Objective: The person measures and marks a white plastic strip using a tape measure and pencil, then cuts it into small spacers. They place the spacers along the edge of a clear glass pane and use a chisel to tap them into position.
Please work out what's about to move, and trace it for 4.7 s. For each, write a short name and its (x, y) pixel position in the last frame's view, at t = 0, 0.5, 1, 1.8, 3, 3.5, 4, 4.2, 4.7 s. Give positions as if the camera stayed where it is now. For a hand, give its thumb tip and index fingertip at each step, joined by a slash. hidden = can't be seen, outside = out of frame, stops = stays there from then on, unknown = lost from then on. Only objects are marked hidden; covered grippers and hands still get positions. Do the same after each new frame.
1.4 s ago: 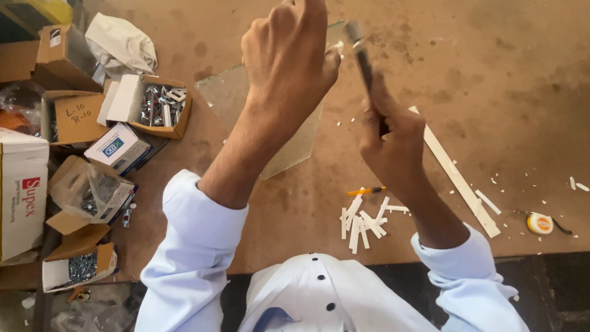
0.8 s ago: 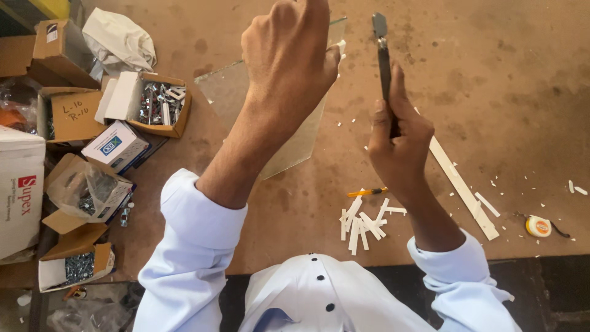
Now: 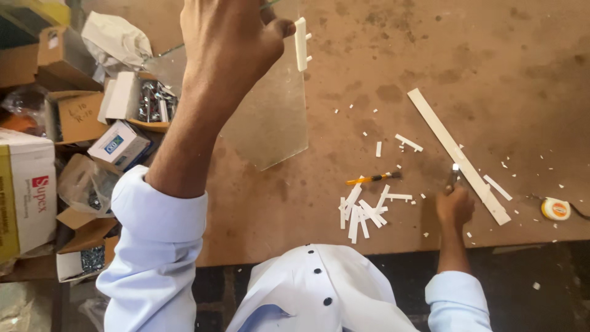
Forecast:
clear glass pane with white edge clip: (249, 88) (252, 88) (257, 89) (258, 90) (179, 203) (198, 228) (241, 217) (252, 247) (243, 230)
left hand: (287, 23)/(267, 21) (285, 19)/outside (272, 14)/outside (228, 137)/(207, 110) (222, 257)/(211, 253) (266, 277)/(267, 276) (225, 321)/(228, 321) (212, 331)/(215, 329) (196, 308)/(196, 298)
right hand: (448, 187)/(453, 188) (431, 170)/(447, 164) (296, 111)/(305, 73) (297, 98)/(302, 92) (188, 171)/(199, 170) (147, 195)/(162, 195) (254, 178)/(261, 176) (276, 206)/(281, 201) (272, 205)/(275, 203)

